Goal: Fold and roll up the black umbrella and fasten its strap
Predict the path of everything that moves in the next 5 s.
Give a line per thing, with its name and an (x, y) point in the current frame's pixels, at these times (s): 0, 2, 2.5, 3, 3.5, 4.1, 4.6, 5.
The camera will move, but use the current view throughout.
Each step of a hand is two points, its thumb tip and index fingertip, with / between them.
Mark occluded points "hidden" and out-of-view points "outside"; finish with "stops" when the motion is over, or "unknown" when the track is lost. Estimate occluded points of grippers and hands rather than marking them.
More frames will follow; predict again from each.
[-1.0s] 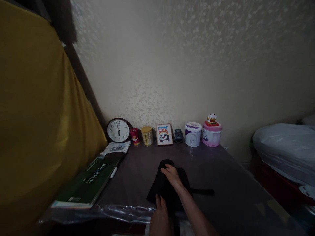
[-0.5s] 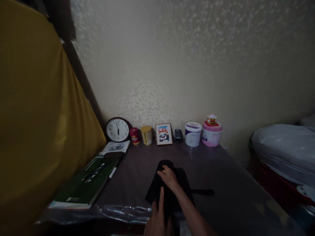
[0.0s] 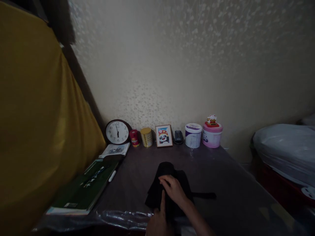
black folding umbrella: (166, 191) hidden hidden (175, 190) (176, 191) (173, 192) stops

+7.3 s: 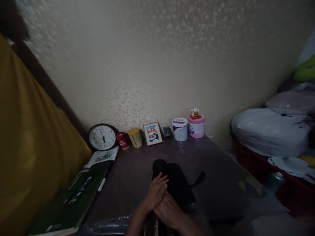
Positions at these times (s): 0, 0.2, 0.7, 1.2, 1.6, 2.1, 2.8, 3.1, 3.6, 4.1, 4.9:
black folding umbrella: (169, 187) (170, 185) (169, 185) (170, 186) (168, 186) (168, 185) (168, 185) (167, 186) (164, 187) stops
left hand: (167, 185)/(170, 180) (165, 176)/(168, 173) (156, 165)/(154, 160) (163, 179)/(166, 176) (166, 192)/(164, 179) (168, 205)/(160, 188) (165, 221)/(157, 193) (164, 223)/(157, 193) (165, 221)/(159, 196) (163, 220)/(157, 192) (161, 221)/(158, 196)
right hand: (152, 207)/(148, 203) (150, 205)/(150, 208) (151, 204)/(150, 209) (151, 206)/(149, 208) (174, 193)/(170, 197) (184, 175)/(183, 173) (178, 172)/(176, 170) (168, 168)/(168, 163) (155, 171)/(157, 165) (151, 174)/(153, 165) (157, 166)/(153, 165)

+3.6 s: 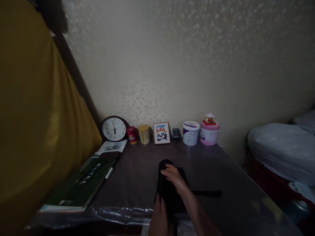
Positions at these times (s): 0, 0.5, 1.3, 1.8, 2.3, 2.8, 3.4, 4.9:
black folding umbrella: (168, 189) (168, 189) (167, 188) (168, 188) (170, 188) (171, 189) (170, 190) (176, 185)
left hand: (166, 224)/(162, 197) (165, 222)/(161, 192) (162, 223)/(161, 197) (163, 224)/(159, 200) (163, 221)/(159, 203) (163, 215)/(161, 193) (164, 220)/(159, 193) (160, 199)/(160, 199)
right hand: (163, 171)/(164, 165) (157, 173)/(159, 165) (164, 167)/(160, 165) (158, 183)/(153, 184) (162, 196)/(156, 192) (162, 216)/(152, 217) (180, 179)/(175, 175) unknown

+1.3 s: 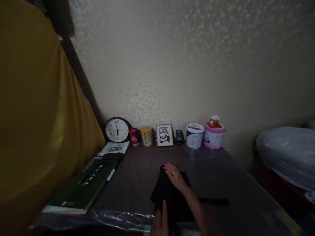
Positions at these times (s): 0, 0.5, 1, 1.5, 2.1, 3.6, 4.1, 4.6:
black folding umbrella: (169, 193) (171, 193) (173, 194) (174, 195) (173, 196) (179, 192) (175, 195) (174, 195)
left hand: (164, 231)/(163, 202) (165, 232)/(161, 205) (165, 229)/(161, 209) (165, 223)/(164, 199) (166, 228)/(161, 199) (163, 206)/(162, 206) (167, 219)/(162, 209) (166, 222)/(154, 202)
right hand: (166, 171)/(162, 168) (161, 188)/(155, 189) (165, 202)/(158, 197) (164, 225)/(153, 226) (184, 185)/(179, 180) unknown

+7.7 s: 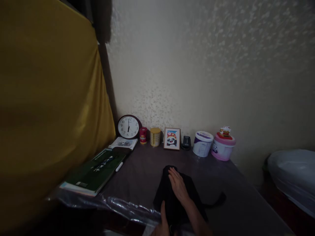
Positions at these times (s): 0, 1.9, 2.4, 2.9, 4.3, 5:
right hand: (170, 175)/(168, 171) (168, 193)/(163, 196) (168, 172)/(165, 169) (169, 194)/(162, 192) (195, 201)/(194, 196) (167, 199)/(167, 186)

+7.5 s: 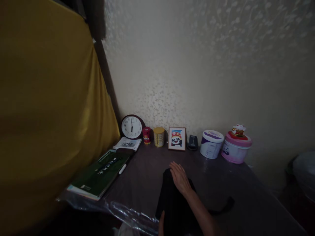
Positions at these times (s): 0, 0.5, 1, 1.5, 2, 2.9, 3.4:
right hand: (170, 173)/(167, 169) (162, 209)/(156, 214) (169, 176)/(165, 175) (162, 205)/(155, 203) (164, 220)/(157, 217) (205, 212)/(204, 205) (203, 206)/(202, 204)

